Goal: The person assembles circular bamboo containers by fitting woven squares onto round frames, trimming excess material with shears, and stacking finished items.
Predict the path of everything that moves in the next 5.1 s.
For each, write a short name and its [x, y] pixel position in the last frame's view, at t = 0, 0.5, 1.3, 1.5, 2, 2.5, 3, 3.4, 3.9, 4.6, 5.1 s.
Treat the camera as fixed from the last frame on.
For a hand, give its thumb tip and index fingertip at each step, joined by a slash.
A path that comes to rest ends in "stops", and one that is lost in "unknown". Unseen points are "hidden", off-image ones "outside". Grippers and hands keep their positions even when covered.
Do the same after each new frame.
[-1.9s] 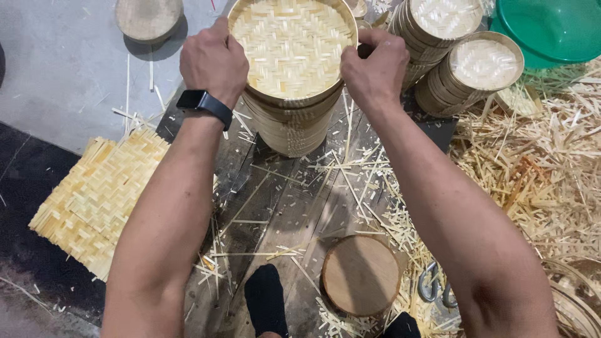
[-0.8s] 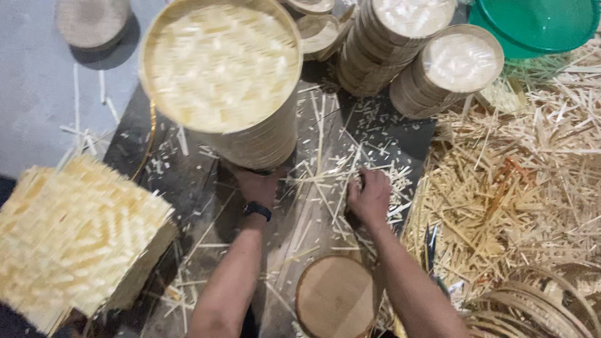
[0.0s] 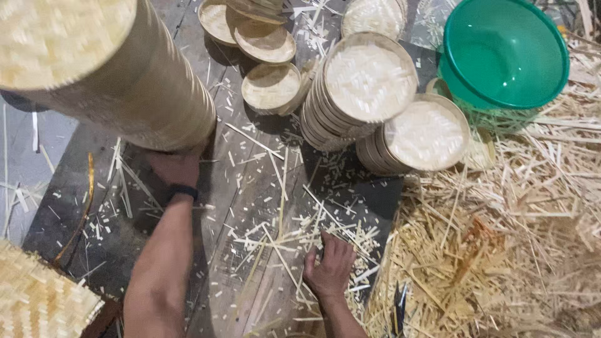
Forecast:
tall stack of round bamboo trays: [111, 70] [86, 33] [56, 82] stops
woven bamboo square: [39, 299] [39, 299] [39, 299] outside outside outside outside outside [294, 335] [295, 321] [295, 329]
woven bamboo sheet: hidden hidden hidden hidden hidden [14, 179] [70, 203] [77, 215] stops
left hand: [206, 139]/[138, 138] [175, 94]/[102, 94] outside [12, 309]/outside outside outside outside outside outside [255, 318]/[244, 317] outside
right hand: [314, 248]/[325, 231] [311, 247]/[320, 229] [392, 311]/[384, 277] outside outside outside outside outside outside outside/[339, 336] outside/[342, 337]

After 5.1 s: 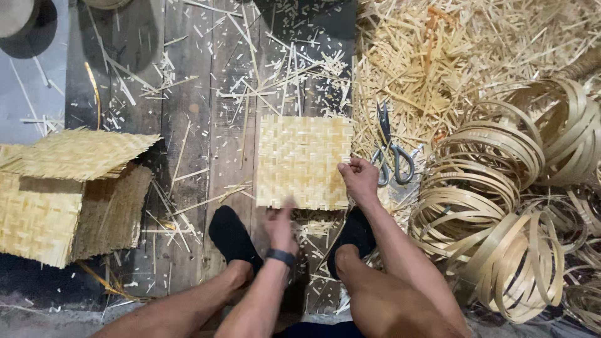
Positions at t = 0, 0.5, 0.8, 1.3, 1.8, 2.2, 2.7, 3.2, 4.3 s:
thin bamboo ring frame: hidden hidden [548, 281] [424, 243] [376, 283] [363, 287] [333, 185] [313, 163] [310, 156]
left hand: [291, 203]/[277, 210] [296, 202]/[297, 203] [298, 201]/[300, 204] [365, 154]/[382, 161] [333, 173]/[339, 197] [308, 153]/[316, 207] [260, 124]/[275, 138] [243, 119]/[255, 138] [274, 156]/[268, 150]
right hand: [342, 166]/[347, 165] [398, 174]/[407, 166] [539, 251]/[562, 251] [465, 288]/[471, 276] [355, 200]/[367, 191] [322, 216]/[338, 216] [424, 141]/[388, 153] [384, 143]/[366, 139] [348, 155]/[354, 149]

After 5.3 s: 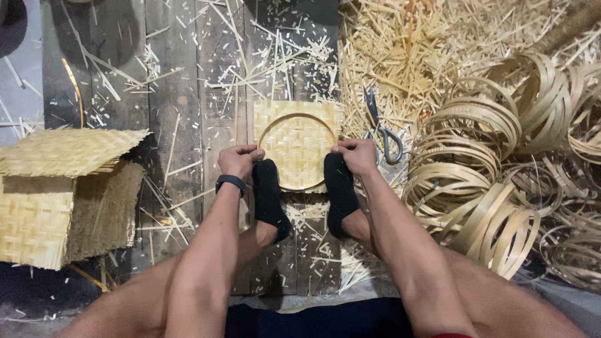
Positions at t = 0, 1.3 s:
woven bamboo square: [298, 146] [312, 113]
thin bamboo ring frame: [298, 151] [308, 141]
left hand: [260, 152]/[255, 148] [300, 106]/[301, 108]
right hand: [334, 148]/[340, 144] [280, 179]/[279, 152]

